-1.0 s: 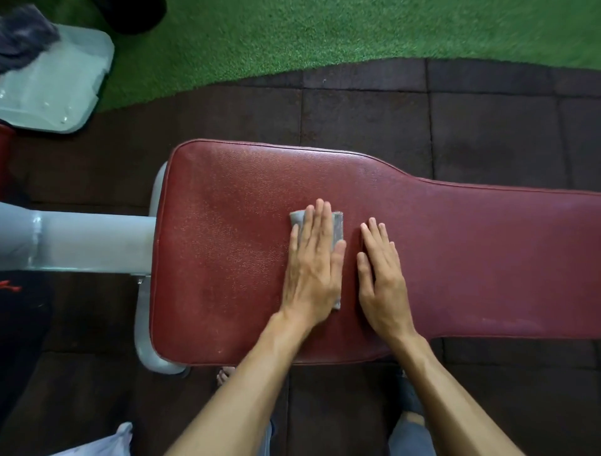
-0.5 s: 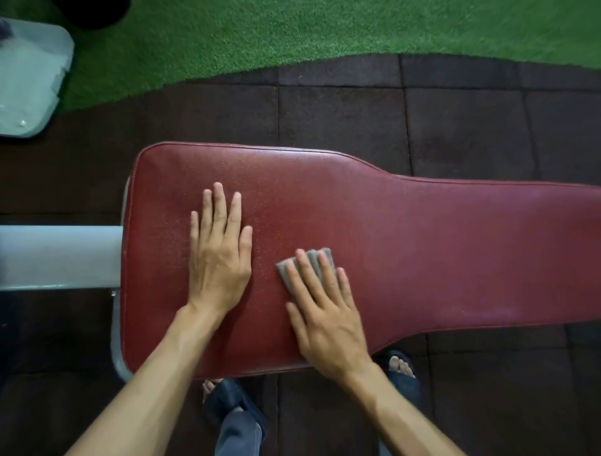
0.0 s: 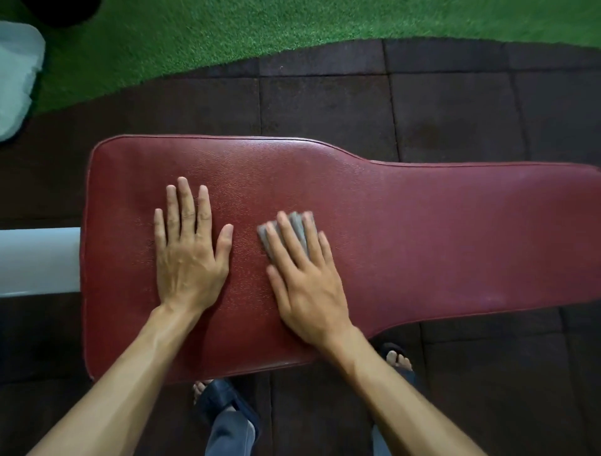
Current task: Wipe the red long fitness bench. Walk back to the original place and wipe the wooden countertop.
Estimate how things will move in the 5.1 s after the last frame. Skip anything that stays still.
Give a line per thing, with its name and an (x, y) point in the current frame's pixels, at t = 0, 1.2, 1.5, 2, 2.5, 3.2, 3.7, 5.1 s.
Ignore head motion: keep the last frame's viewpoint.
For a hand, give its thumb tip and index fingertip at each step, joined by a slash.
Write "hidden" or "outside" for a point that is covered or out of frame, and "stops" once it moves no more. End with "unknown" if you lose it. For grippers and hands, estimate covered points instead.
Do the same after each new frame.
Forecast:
small grey cleaning cloth: (285, 241) outside (560, 217) (580, 198) (575, 221) outside outside outside
left hand: (225, 226)/(195, 189) (491, 196)/(471, 164) (519, 193)/(510, 164) (521, 194)/(512, 165) (519, 193)/(509, 166) outside outside outside
right hand: (284, 271)/(285, 231) (591, 221)/(600, 194) (549, 235)/(555, 203) (560, 223)/(572, 192) (564, 233)/(581, 208) outside outside outside

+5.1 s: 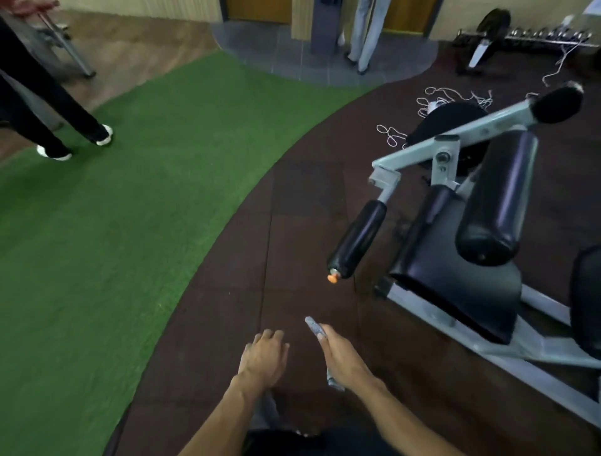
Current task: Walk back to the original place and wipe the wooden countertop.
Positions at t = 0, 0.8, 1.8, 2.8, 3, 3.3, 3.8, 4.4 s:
small grey cleaning cloth: (316, 330) (312, 105) (324, 11) outside outside outside outside outside
left hand: (287, 343)/(284, 336) (296, 105)/(295, 108) (316, 13)/(313, 19) outside outside outside outside outside
right hand: (319, 333)/(313, 330) (313, 103)/(311, 108) (325, 3)/(324, 17) outside outside outside outside outside

